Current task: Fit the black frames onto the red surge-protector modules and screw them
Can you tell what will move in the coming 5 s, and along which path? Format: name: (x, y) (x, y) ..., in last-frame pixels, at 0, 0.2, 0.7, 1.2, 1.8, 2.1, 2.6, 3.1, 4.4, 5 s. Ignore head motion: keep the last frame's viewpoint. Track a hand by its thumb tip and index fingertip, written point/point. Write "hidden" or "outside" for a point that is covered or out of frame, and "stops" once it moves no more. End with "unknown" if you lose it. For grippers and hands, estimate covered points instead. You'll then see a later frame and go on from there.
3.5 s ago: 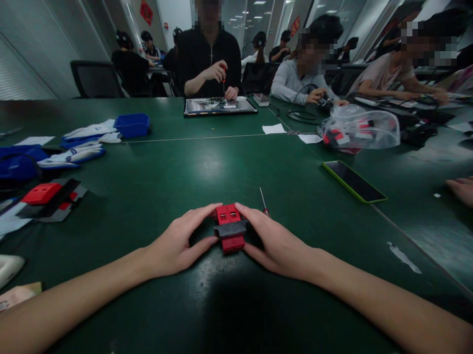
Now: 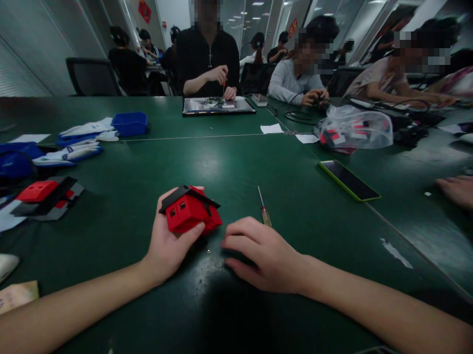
red surge-protector module with black frame: (191, 210) (197, 202) (198, 206) (204, 211) (206, 212) (210, 213) (218, 215) (220, 216) stops
small black clamp bracket: hidden (201, 243) (226, 242) (224, 247) (230, 249) (233, 233) (226, 238) (227, 239) (227, 240) (227, 234)
left hand: (206, 222)/(190, 193) (208, 208)/(195, 189) (206, 204)/(206, 194) (217, 220)/(210, 198) (218, 221)/(210, 199) (221, 246)/(213, 198) (225, 248)/(220, 200) (227, 245)/(222, 199) stops
right hand: (230, 263)/(218, 244) (225, 282)/(209, 264) (234, 249)/(229, 240) (231, 254)/(228, 245) (234, 238)/(232, 241) (239, 221)/(237, 227) (235, 234)/(225, 236) (236, 237)/(224, 242) (238, 238)/(229, 241) (237, 239)/(233, 234)

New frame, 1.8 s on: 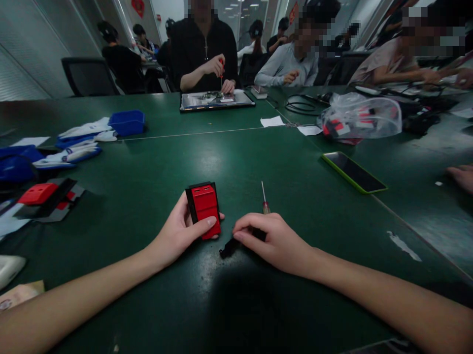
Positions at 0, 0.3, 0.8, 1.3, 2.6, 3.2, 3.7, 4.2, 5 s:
red surge-protector module with black frame: (205, 210) (209, 211) (217, 213) (219, 214) (224, 215) (222, 216) stops
small black clamp bracket: (231, 247) (232, 231) (226, 236) (227, 237) (227, 238) (227, 232) (226, 231) (226, 230) (223, 233)
left hand: (217, 219)/(209, 197) (221, 244)/(212, 196) (225, 247)/(219, 197) (227, 243)/(221, 197) (224, 243)/(225, 195) (223, 242)/(224, 197) stops
right hand: (235, 236)/(233, 239) (238, 219)/(237, 224) (235, 232)/(225, 234) (236, 235)/(224, 240) (238, 236)/(229, 239) (237, 237)/(233, 231) (237, 235)/(236, 231) (237, 232)/(236, 233) (235, 235)/(232, 231)

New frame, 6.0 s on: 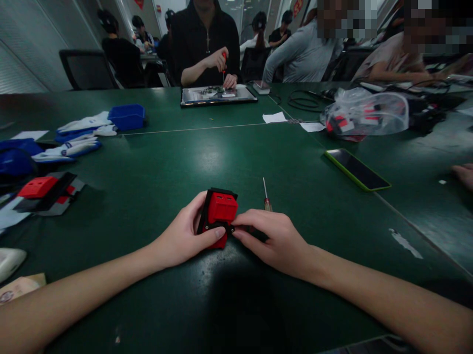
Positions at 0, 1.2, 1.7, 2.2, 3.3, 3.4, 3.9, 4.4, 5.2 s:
red surge-protector module with black frame: (219, 215) (210, 209) stops
small black clamp bracket: (220, 226) (210, 213) stops
small screwdriver: (266, 199) (253, 209) (249, 206) hidden (261, 246) (260, 246) (262, 246) (262, 240) (260, 239)
left hand: (228, 230)/(226, 200) (217, 213)/(216, 193) (220, 211)/(215, 194) (217, 210)/(212, 192) (223, 216)/(216, 195) stops
right hand: (236, 234)/(229, 231) (254, 217)/(248, 202) (263, 215)/(249, 213) unknown

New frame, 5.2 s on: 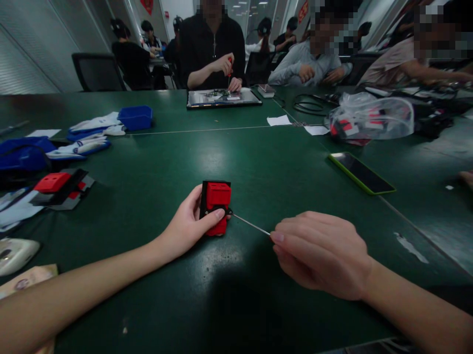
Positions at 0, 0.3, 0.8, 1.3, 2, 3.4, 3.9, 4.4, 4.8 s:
small black clamp bracket: (218, 209) (215, 205) (212, 200) (212, 202) (217, 207) (217, 208) (218, 209) stops
small screwdriver: (267, 233) (263, 228) (261, 218) (259, 228) (265, 231) (264, 228) (265, 230) (249, 240) (245, 240)
left hand: (227, 211)/(221, 193) (223, 206)/(218, 191) (218, 202)/(213, 188) (219, 202)/(213, 187) (225, 208)/(217, 190) (226, 209)/(218, 190) (226, 212)/(218, 191) stops
right hand: (277, 246)/(267, 241) (268, 243)/(264, 239) (273, 237)/(264, 233) (267, 244)/(264, 242) (273, 250)/(266, 244) (269, 244)/(267, 241) (273, 246)/(266, 243) (260, 259)/(250, 254) (258, 261)/(246, 256)

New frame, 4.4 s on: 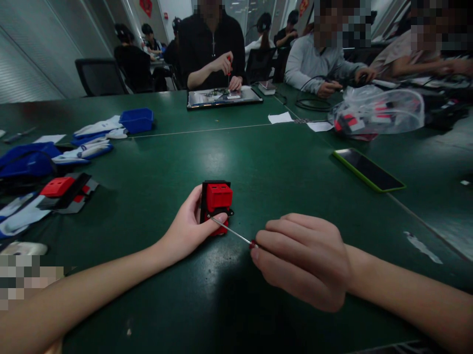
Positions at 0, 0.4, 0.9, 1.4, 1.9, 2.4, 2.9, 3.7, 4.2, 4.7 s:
red surge-protector module with black frame: (217, 206) (217, 206) (218, 206) (218, 204) (218, 203) (219, 203) (219, 201) (220, 197) (211, 195) (185, 158)
small black clamp bracket: (220, 212) (220, 212) (221, 213) (220, 216) (221, 214) (221, 216) (222, 215) (222, 216) (211, 205) (187, 170)
small screwdriver: (249, 243) (246, 243) (246, 247) (247, 249) (246, 248) (249, 250) (248, 250) (248, 238) (246, 212) (247, 208)
left hand: (229, 214)/(220, 191) (229, 215)/(220, 192) (230, 216)/(221, 192) (230, 216)/(221, 192) (230, 217)/(221, 193) (231, 218)/(222, 193) (231, 217)/(222, 194) (230, 218)/(222, 193) (218, 205)/(214, 188) (197, 166)/(189, 152)
right hand: (260, 262)/(251, 257) (258, 264)/(247, 259) (260, 270)/(248, 268) (254, 269)/(257, 269) (259, 270)/(254, 272) (253, 267)/(258, 270) (256, 273)/(261, 275) (254, 267)/(249, 252) (252, 219)/(247, 214) (255, 216)/(249, 214)

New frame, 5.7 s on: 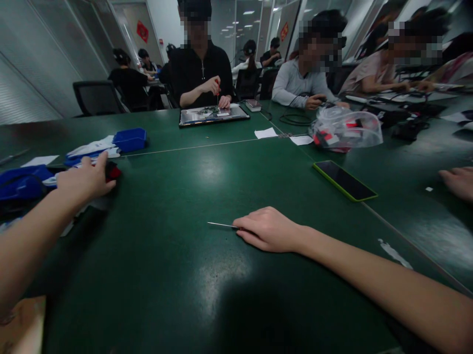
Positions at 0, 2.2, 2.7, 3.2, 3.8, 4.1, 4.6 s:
red surge-protector module with black frame: (111, 172) (102, 175) stops
small screwdriver: (234, 226) (241, 202) stops
red and grey surge-protector module: (57, 214) (57, 214) (105, 212) (127, 211) (207, 234) (210, 233) (213, 234)

